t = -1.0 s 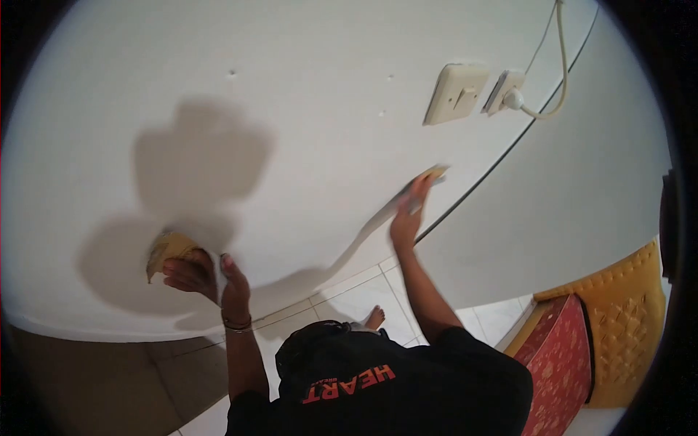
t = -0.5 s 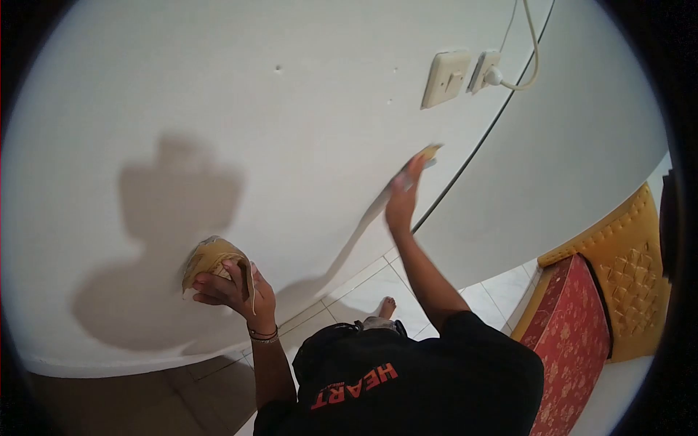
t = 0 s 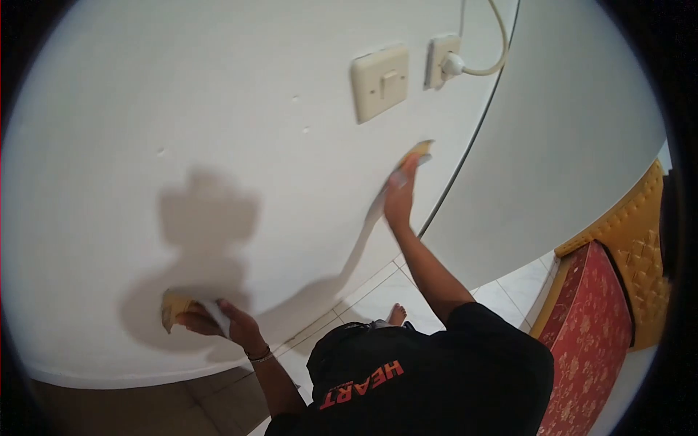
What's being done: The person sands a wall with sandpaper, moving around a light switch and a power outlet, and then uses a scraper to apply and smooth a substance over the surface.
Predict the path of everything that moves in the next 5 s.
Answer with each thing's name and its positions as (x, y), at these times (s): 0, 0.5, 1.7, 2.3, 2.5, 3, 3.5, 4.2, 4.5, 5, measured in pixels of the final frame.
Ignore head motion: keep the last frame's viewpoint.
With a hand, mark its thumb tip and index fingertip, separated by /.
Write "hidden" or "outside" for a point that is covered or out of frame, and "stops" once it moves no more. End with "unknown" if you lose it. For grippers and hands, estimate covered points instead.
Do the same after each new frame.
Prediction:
grey and tan sandpaper sheet: (190, 307) (203, 269) (179, 302) (141, 336) (157, 321) (202, 291) (184, 313) (115, 358) (149, 334) (146, 331)
grey and tan sandpaper sheet: (413, 158) (431, 142) (319, 202) (330, 207) (364, 167) (377, 181) (340, 208) (327, 197) (250, 256) (302, 219)
left hand: (223, 303)/(187, 306) (237, 264)/(192, 275) (213, 302)/(181, 307) (163, 330)/(139, 342) (185, 310)/(157, 330) (233, 285)/(198, 302) (211, 309)/(181, 322) (129, 350)/(120, 353) (171, 339)/(146, 341) (171, 327)/(145, 341)
right hand: (391, 175)/(412, 158) (417, 153)/(430, 142) (296, 245)/(306, 211) (313, 242)/(328, 209) (332, 192)/(355, 164) (356, 208)/(374, 180) (312, 238)/(325, 209) (304, 212)/(328, 182) (242, 282)/(249, 252) (283, 261)/(284, 232)

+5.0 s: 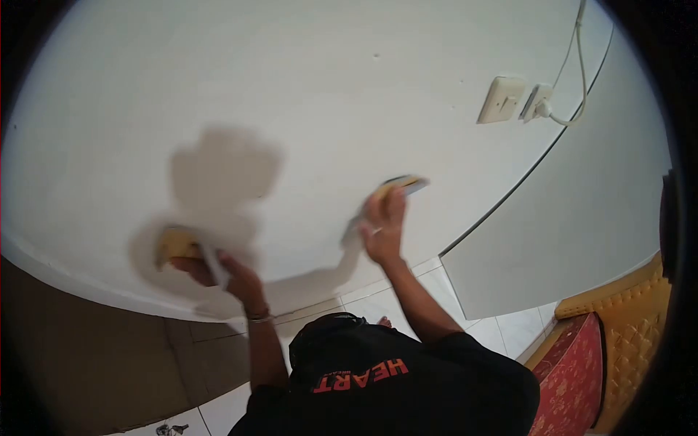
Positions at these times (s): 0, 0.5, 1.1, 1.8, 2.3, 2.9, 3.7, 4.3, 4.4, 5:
grey and tan sandpaper sheet: (188, 249) (164, 258) (152, 261) (177, 284) (218, 289) (314, 260) (236, 282) (223, 290) (198, 296) (259, 266)
grey and tan sandpaper sheet: (400, 187) (468, 168) (469, 169) (360, 226) (372, 261) (417, 234) (334, 237) (279, 274) (322, 258) (386, 216)
left hand: (223, 252)/(178, 260) (198, 253)/(169, 257) (187, 257)/(154, 267) (197, 286)/(173, 286) (235, 288)/(226, 284) (316, 257)/(313, 257) (232, 278)/(228, 272) (222, 286)/(216, 285) (195, 290)/(195, 290) (266, 264)/(264, 265)
right hand: (364, 221)/(382, 193) (440, 179)/(463, 162) (445, 171)/(466, 159) (344, 236)/(373, 214) (389, 244)/(379, 247) (438, 220)/(424, 221) (337, 235)/(341, 238) (277, 272)/(286, 273) (322, 252)/(326, 255) (396, 200)/(396, 217)

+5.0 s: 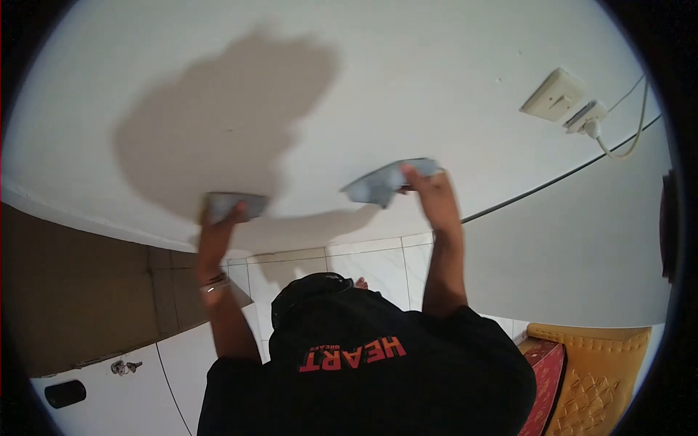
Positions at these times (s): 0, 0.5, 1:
grey and tan sandpaper sheet: (234, 206) (296, 198) (294, 203)
grey and tan sandpaper sheet: (387, 181) (379, 187) (345, 203)
left hand: (242, 206)/(242, 206) (304, 206)/(288, 194) (291, 203)/(273, 197)
right hand: (404, 166)/(399, 185) (385, 186)/(392, 194) (345, 198)/(352, 201)

